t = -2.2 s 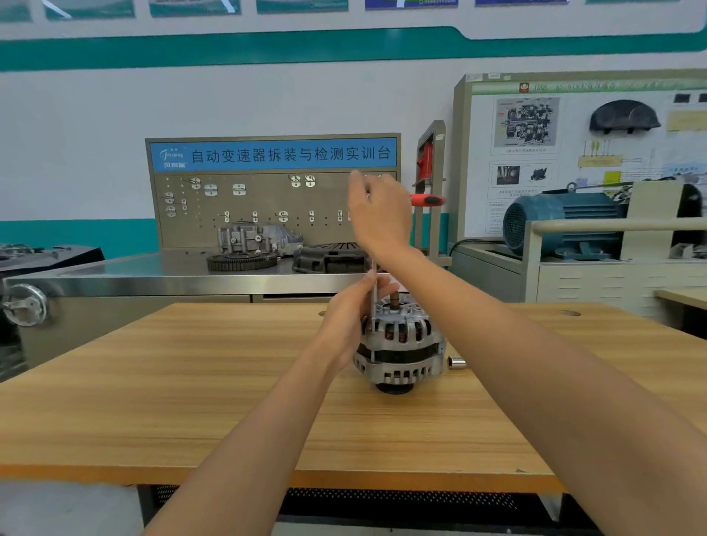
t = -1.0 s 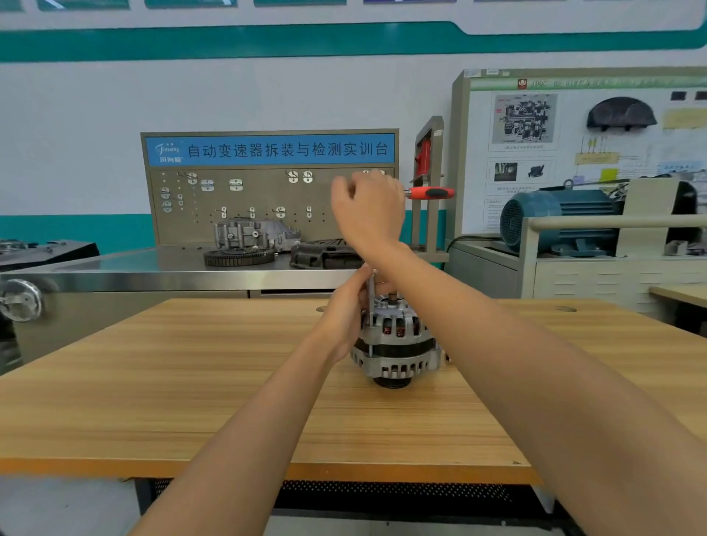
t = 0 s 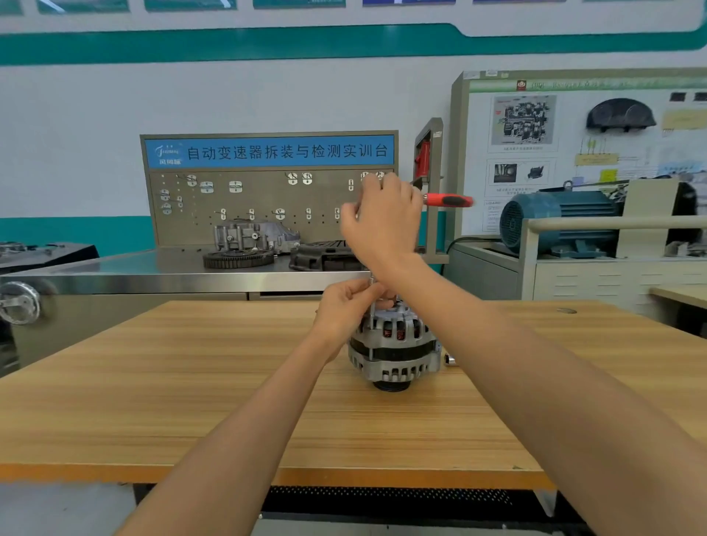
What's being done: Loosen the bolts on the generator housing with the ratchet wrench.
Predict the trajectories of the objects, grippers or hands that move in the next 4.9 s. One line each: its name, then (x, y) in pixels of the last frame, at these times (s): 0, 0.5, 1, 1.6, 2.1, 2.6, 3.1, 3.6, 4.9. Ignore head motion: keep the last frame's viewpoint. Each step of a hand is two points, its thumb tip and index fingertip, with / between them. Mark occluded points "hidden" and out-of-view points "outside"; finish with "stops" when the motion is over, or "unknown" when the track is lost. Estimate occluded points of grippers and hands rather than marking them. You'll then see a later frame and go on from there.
red-handled ratchet wrench: (434, 200) (372, 197) (367, 197) (407, 197) (431, 195) (433, 200) (407, 198) (379, 197) hidden
long extension bar with socket: (372, 292) (373, 264) (371, 262) (370, 278) (368, 296) (369, 298) (369, 273) (374, 259) (369, 263)
left hand: (380, 287)/(389, 287) (369, 278)/(396, 290) (370, 267)/(394, 290) (370, 265)/(385, 289) (368, 268)/(391, 278) (372, 269)/(393, 284) (368, 270)/(391, 286) (372, 274)/(386, 273) (371, 295)/(377, 286)
right hand: (356, 198)/(362, 204) (367, 172)/(364, 197) (362, 174)/(357, 198) (357, 170)/(357, 198) (333, 198)/(343, 207) (352, 202)/(362, 199) (357, 174)/(353, 202) (376, 168)/(366, 194) (350, 173)/(352, 202)

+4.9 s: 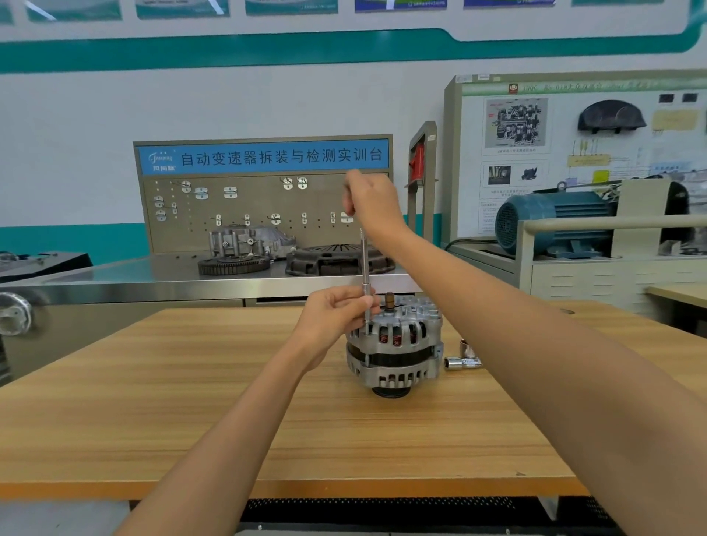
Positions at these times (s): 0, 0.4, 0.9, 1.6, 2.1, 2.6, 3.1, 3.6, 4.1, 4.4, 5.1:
red-handled ratchet wrench: hidden (426, 197) (363, 201) (402, 204) (414, 201) (427, 199) (441, 205) (370, 207) (414, 202) (343, 207) (351, 204)
long extension bar with socket: (366, 269) (365, 282) (369, 271) (368, 277) (371, 265) (373, 263) (376, 261) (378, 259) (375, 277) (375, 263) (382, 262)
left hand: (369, 300)/(374, 291) (375, 294)/(364, 296) (377, 294)/(382, 285) (376, 283)/(389, 287) (379, 283)/(393, 283) (376, 287)/(388, 294) (379, 287)/(390, 295) (384, 284)/(396, 277) (388, 284)/(397, 286) (391, 287)/(401, 284) (392, 289)/(404, 286)
right hand: (345, 178)/(347, 207) (349, 207)/(351, 184) (342, 192)/(352, 209) (337, 195)/(342, 213) (357, 176)/(361, 199) (338, 205)/(344, 202) (352, 215)/(363, 202) (382, 173)/(372, 188) (351, 186)/(353, 207) (367, 172)/(360, 194) (385, 167)/(382, 190)

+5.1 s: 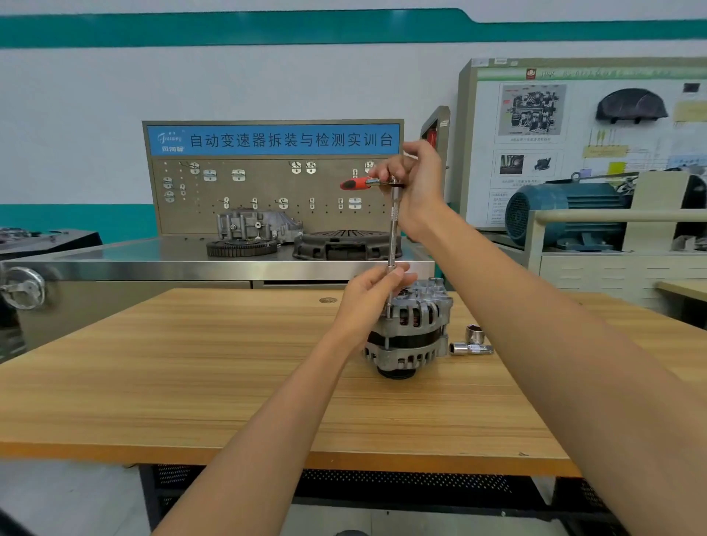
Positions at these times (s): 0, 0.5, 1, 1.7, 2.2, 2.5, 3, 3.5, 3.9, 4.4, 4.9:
red-handled ratchet wrench: (365, 183) (389, 180) (450, 180) (437, 179) (464, 186) (384, 187) (434, 184) (460, 181) (385, 185) (375, 186) (413, 187)
long extension bar with socket: (393, 243) (391, 241) hidden hidden hidden (392, 244) (389, 260) (391, 254) (394, 249) (398, 243) (396, 254)
right hand: (400, 147)/(397, 169) (385, 156)/(380, 177) (356, 179)/(368, 183) (368, 161)/(365, 187) (370, 190)/(383, 176) (405, 152)/(391, 171) (372, 161)/(366, 184) (366, 196)/(383, 182) (395, 155)/(387, 174) (410, 147)/(411, 167) (391, 150)/(385, 175)

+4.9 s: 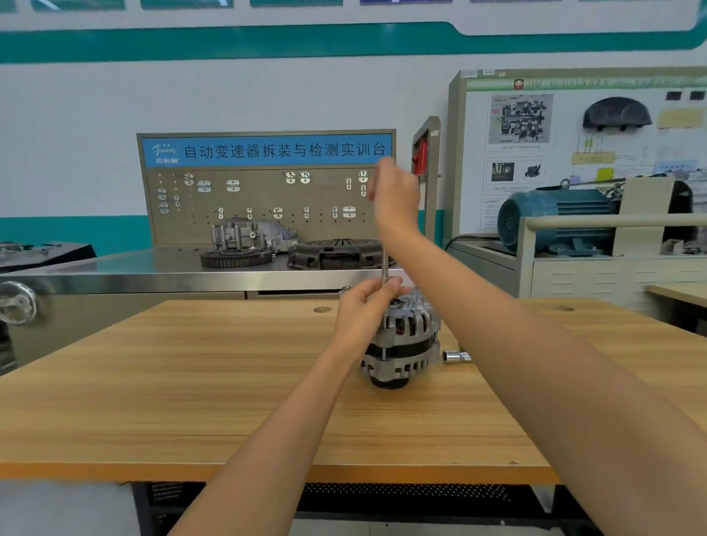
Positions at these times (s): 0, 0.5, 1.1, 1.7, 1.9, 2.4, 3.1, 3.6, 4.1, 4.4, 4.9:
red-handled ratchet wrench: (401, 199) (438, 200) (439, 195) (435, 192) (368, 192) (420, 192) (433, 193) (441, 194) (436, 193) (430, 184) (481, 197)
long extension bar with socket: (386, 265) (369, 280) (370, 282) (371, 283) (374, 256) (371, 270) (373, 262) (376, 278) (376, 281) (375, 270) (389, 247)
long thin housing bolt: hidden hidden hidden hidden hidden hidden hidden hidden (376, 345) (376, 345) (372, 313)
left hand: (400, 280)/(409, 282) (384, 283)/(393, 286) (383, 280)/(392, 280) (386, 283)/(394, 285) (387, 280)/(398, 277) (385, 280)/(394, 279) (383, 281)/(393, 278) (389, 283)/(394, 280) (383, 309)/(380, 300) (384, 297)/(375, 295) (384, 291)/(374, 274)
right hand: (378, 163)/(372, 188) (350, 200)/(358, 199) (347, 205)/(365, 196) (346, 211)/(362, 198) (368, 164)/(361, 188) (351, 180)/(351, 195) (356, 172)/(356, 194) (376, 211)/(369, 180) (376, 209)/(369, 181) (370, 194)/(362, 166) (417, 174)/(425, 148)

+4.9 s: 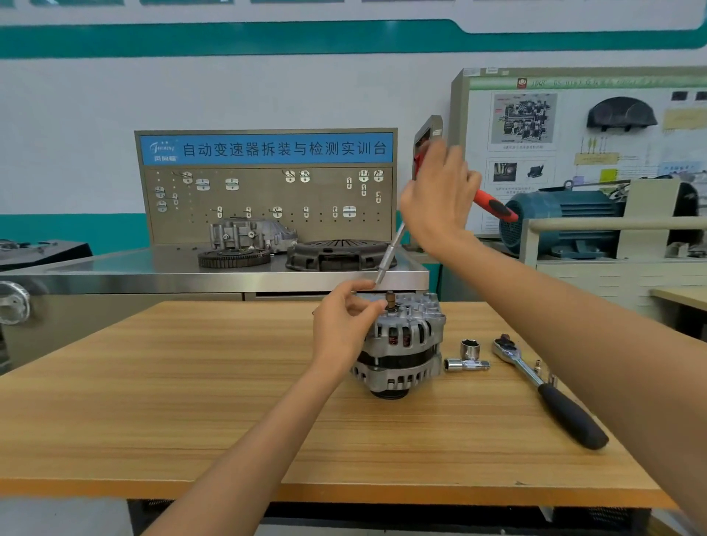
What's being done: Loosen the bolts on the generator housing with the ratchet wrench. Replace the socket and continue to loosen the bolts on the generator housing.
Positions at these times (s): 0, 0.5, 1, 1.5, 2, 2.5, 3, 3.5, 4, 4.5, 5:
red-handled ratchet wrench: (486, 201) (507, 324) (484, 356) (472, 381) (470, 381) (495, 369) (488, 352) (507, 346) (536, 356) (524, 352) hidden
long extension bar with socket: (390, 252) (431, 261) (420, 278) (417, 297) (416, 297) (454, 304) (451, 295) (452, 292) (493, 384) (537, 411) (537, 411)
long thin housing bolt: (371, 321) (367, 287) (323, 307) (318, 343) (313, 376) stops
left hand: (384, 298)/(374, 281) (379, 287)/(377, 281) (305, 286)/(304, 287) (329, 350)/(321, 350) (296, 298)/(298, 295) (431, 303)/(434, 293) (441, 293)/(431, 294) (438, 294)/(433, 293) (486, 390)/(479, 398) (507, 374)/(498, 386) unknown
right hand: (419, 177)/(428, 149) (475, 250)/(478, 259) (458, 289)/(461, 293) (445, 306)/(455, 319) (448, 308)/(452, 316) (472, 284)/(479, 299) (489, 285)/(470, 297) (507, 281)/(495, 292) (520, 299)/(512, 311) (483, 312)/(491, 316) unknown

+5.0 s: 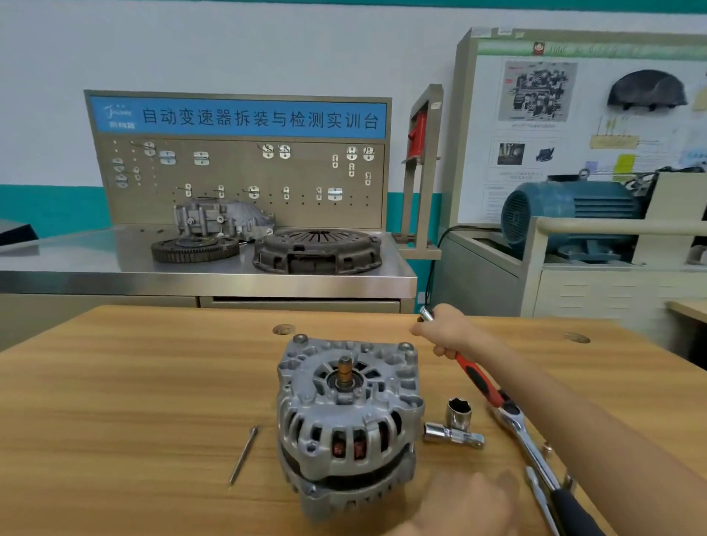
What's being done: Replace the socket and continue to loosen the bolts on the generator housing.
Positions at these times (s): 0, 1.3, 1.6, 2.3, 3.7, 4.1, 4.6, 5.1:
short chrome socket extension: hidden hidden hidden (429, 472) (351, 468) (354, 450) (344, 442) (343, 459)

